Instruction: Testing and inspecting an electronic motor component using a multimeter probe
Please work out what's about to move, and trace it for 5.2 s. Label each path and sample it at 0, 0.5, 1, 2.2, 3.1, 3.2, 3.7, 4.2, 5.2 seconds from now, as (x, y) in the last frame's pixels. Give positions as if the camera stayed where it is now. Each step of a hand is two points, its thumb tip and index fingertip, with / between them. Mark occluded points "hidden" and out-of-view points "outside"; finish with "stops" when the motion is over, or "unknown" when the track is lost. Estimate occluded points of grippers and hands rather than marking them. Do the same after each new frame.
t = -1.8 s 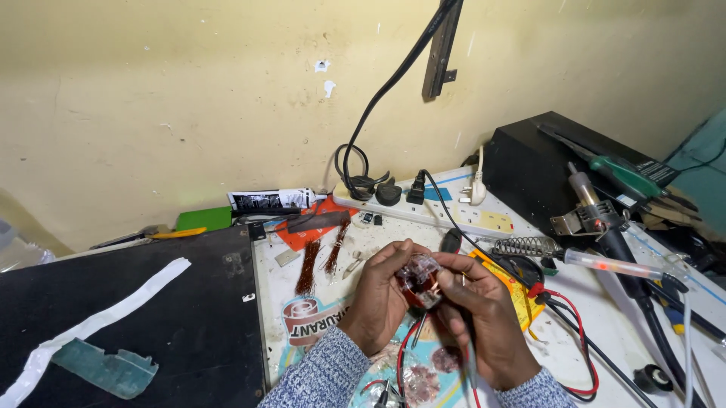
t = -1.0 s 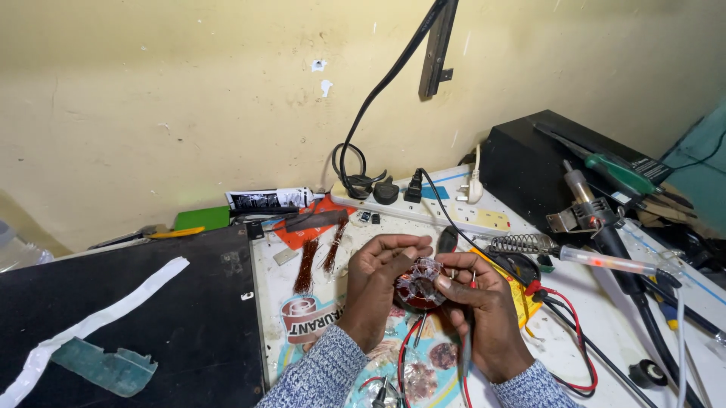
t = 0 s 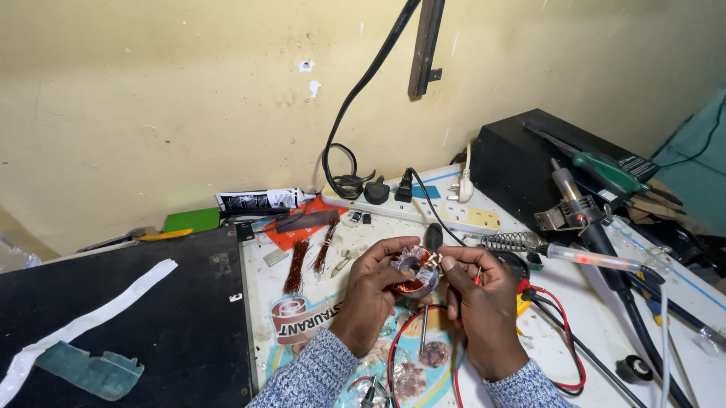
copper-wound motor stator: (415, 272) (419, 276) (400, 268) (398, 274) (420, 261) (422, 259) (401, 268) (409, 276) (397, 286)
red multimeter probe: (472, 297) (471, 297) (463, 296) hidden (466, 289) (469, 288) (472, 292) (478, 343) (445, 317)
left hand: (409, 271)/(420, 241) (413, 266)/(409, 257) (386, 250)/(395, 236) (390, 238)/(426, 253) (402, 262)/(411, 238) (403, 263)/(411, 235) (415, 277)/(413, 233) (420, 285)/(416, 241) (392, 235)/(410, 259)
right hand: (446, 259)/(441, 252) (452, 264)/(441, 252) (427, 266)/(426, 271) (409, 282)/(405, 283) (421, 271)/(438, 259) (419, 270)/(441, 262) (431, 274)/(423, 261) (428, 274)/(428, 281) (413, 279)/(418, 290)

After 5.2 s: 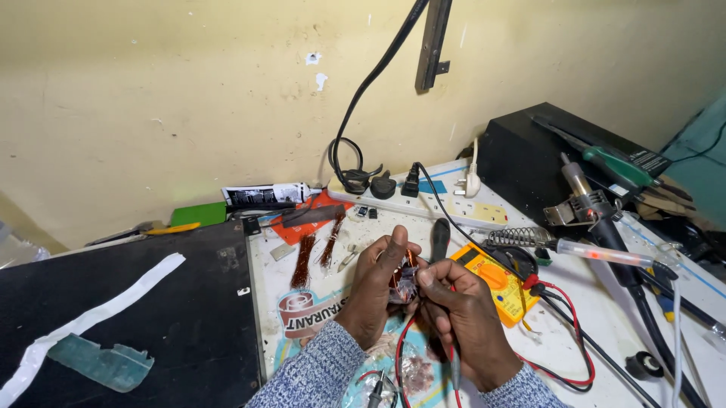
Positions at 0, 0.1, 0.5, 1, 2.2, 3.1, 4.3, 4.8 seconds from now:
copper-wound motor stator: (404, 280) (405, 279) (411, 282) (400, 282) (395, 271) (374, 262) (377, 268) (382, 271)
red multimeter probe: (453, 312) (454, 313) (462, 299) hidden (480, 292) (417, 294) (404, 303) (403, 299)
left hand: (400, 229)/(417, 253) (400, 228)/(422, 254) (418, 236)/(428, 252) (387, 218)/(427, 264) (379, 218)/(419, 245) (367, 235)/(385, 234) (372, 237)/(395, 241) (380, 241)/(404, 246)
right hand: (420, 273)/(425, 285) (421, 273)/(427, 288) (425, 273)/(430, 283) (412, 299)/(402, 288) (442, 272)/(436, 251) (405, 298)/(397, 281) (391, 308)/(394, 295) (394, 305)/(397, 292)

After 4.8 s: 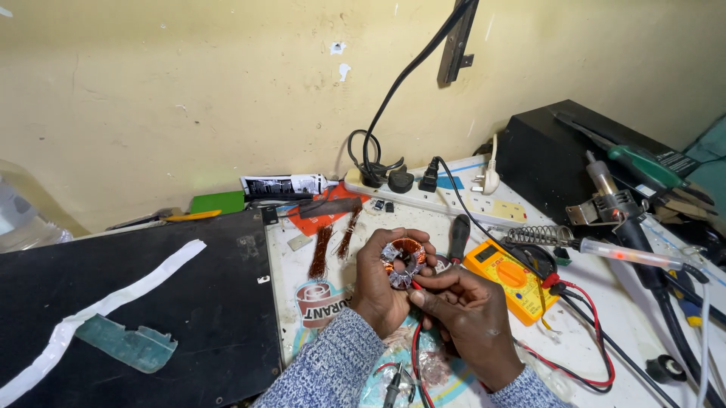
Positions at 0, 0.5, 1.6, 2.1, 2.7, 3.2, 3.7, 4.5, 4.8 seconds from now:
red multimeter probe: (422, 291) (432, 296) (452, 292) (450, 282) (460, 281) (454, 295) stops
left hand: (402, 233)/(425, 239) (393, 228)/(416, 231) (419, 234)/(445, 241) (422, 234)/(444, 243) (409, 233)/(427, 234) (406, 231)/(428, 237) (407, 233)/(429, 239) (407, 236)/(429, 243) (409, 238)/(430, 245)
right hand: (413, 298)/(417, 285) (422, 298)/(423, 294) (426, 287)/(416, 263) (430, 274)/(427, 278) (443, 280)/(426, 261) (428, 287)/(429, 287) (426, 292)/(430, 294) stops

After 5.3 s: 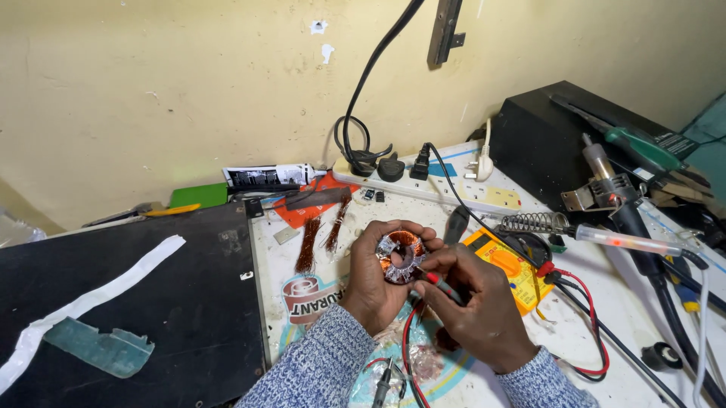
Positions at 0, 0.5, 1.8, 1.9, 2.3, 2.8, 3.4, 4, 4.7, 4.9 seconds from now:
copper-wound motor stator: (400, 257) (414, 256) (419, 262) (419, 263) (422, 264) (425, 247) (440, 250) (430, 246) (406, 251) (409, 253)
red multimeter probe: (445, 288) (441, 296) (451, 290) (449, 288) (474, 272) (453, 269) (486, 300) (488, 270) (474, 282) (465, 287)
left hand: (397, 225)/(417, 230) (413, 211)/(442, 241) (423, 213)/(441, 246) (429, 213)/(440, 248) (399, 201)/(450, 241) (404, 219)/(431, 210) (430, 228)/(438, 233) (418, 224)/(427, 225) (391, 227)/(410, 226) (395, 228)/(412, 229)
right hand: (416, 287)/(424, 273) (434, 304)/(417, 275) (432, 287)/(423, 274) (430, 290)/(423, 271) (444, 263)/(440, 262) (430, 264)/(432, 261) (463, 245)/(451, 230) (451, 254)/(461, 250) (435, 266)/(433, 266) (431, 264)/(429, 280)

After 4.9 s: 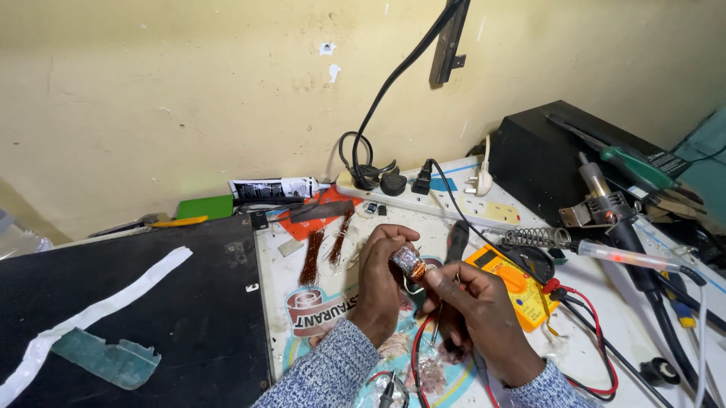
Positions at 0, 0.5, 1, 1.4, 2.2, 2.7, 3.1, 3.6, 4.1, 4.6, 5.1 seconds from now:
copper-wound motor stator: (410, 264) (408, 267) (402, 257) (418, 264) (410, 285) (409, 275) (407, 276) (407, 274) (412, 275) (407, 272) (430, 270)
red multimeter probe: (465, 297) (464, 298) (429, 338) (475, 289) (465, 286) (475, 292) (464, 302) (457, 302) (461, 297) (472, 299) (486, 326)
left hand: (396, 239)/(413, 240) (395, 239)/(410, 239) (385, 235)/(396, 237) (405, 229)/(413, 245) (406, 243)/(411, 258) (400, 227)/(413, 255) (401, 222)/(425, 255) (403, 222)/(424, 253) (413, 229)/(422, 242) (404, 231)/(419, 227) (428, 256)/(451, 216)
right hand: (431, 275)/(429, 290) (420, 293)/(428, 298) (386, 331)/(399, 340) (424, 283)/(433, 257) (430, 266)/(429, 272) (439, 277)/(428, 277) (420, 294)/(418, 293) (414, 299)/(420, 296) (429, 287)/(423, 293) (428, 286)/(431, 287) (442, 271)/(452, 273)

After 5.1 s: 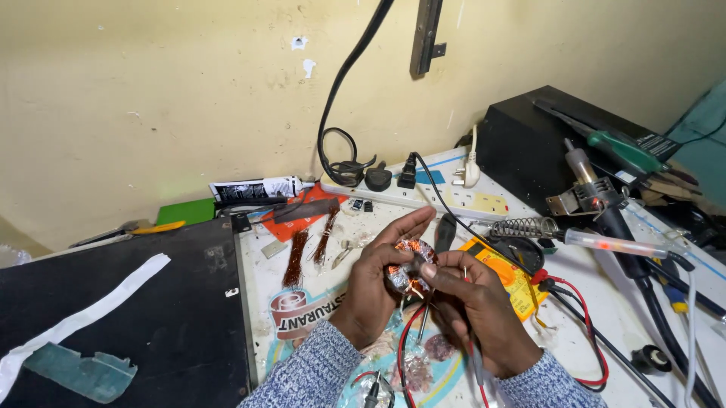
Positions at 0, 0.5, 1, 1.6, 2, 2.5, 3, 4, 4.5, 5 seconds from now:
copper-wound motor stator: (411, 267) (437, 254) (442, 259) (434, 283) (402, 254) (393, 248) (393, 252) stops
red multimeter probe: (470, 323) (496, 280) (503, 280) (485, 314) (473, 284) (459, 284) (422, 284) (434, 257) (426, 257) (421, 256)
left hand: (406, 254)/(431, 212) (417, 243)/(434, 245) (427, 255)/(432, 234) (426, 244)/(441, 251) (388, 221)/(395, 232) (387, 216)/(387, 228) (379, 219)/(376, 231) (373, 225)/(392, 214) (378, 225)/(394, 216) (379, 221)/(396, 216)
right hand: (423, 268)/(434, 270) (453, 255)/(461, 248) (460, 258)/(465, 241) (450, 247)/(442, 256) (441, 261)/(445, 242) (441, 268)/(444, 246) (404, 281)/(409, 271) (391, 259)/(415, 247) (406, 246)/(413, 253) (407, 248)/(412, 258)

